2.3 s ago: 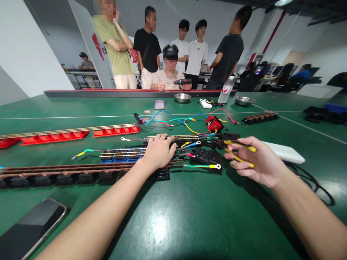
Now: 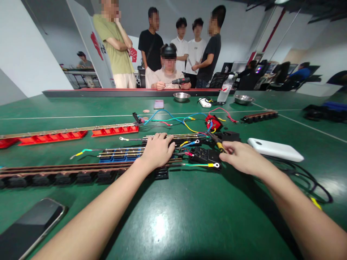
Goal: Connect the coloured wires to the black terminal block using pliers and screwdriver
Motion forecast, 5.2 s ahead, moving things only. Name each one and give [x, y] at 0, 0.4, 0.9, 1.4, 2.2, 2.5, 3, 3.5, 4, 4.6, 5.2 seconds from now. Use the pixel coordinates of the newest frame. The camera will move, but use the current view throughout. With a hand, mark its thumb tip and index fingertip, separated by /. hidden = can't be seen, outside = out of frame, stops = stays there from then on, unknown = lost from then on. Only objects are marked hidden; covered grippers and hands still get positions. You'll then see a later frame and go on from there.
yellow-handled pliers: [220, 145] [221, 145] [222, 145] [227, 148] [229, 145] [226, 142] [226, 142] [228, 140] [226, 134] [222, 132] [216, 140]
right hand: [220, 155]/[227, 157] [225, 156]/[226, 157] [223, 152]/[225, 154] [225, 141]/[224, 141] [234, 140]/[223, 136] [233, 138]/[223, 135] [231, 133]/[226, 143] [239, 126]/[227, 142] [242, 112]/[226, 134] [222, 119]/[222, 131] [214, 146]/[212, 139]

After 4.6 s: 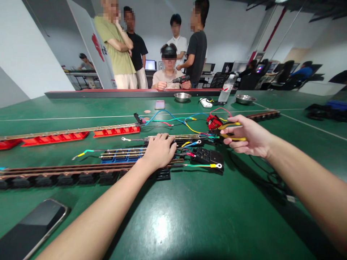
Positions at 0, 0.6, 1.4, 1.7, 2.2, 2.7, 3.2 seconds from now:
yellow-handled pliers: [224, 132] [218, 140] [219, 142] [223, 141] [228, 139] stops
right hand: [224, 119]/[224, 131] [216, 146]/[214, 139] [217, 148]/[217, 136] [219, 143]/[222, 137] [232, 129]/[227, 136] [239, 132]/[232, 138] [231, 127]/[229, 140]

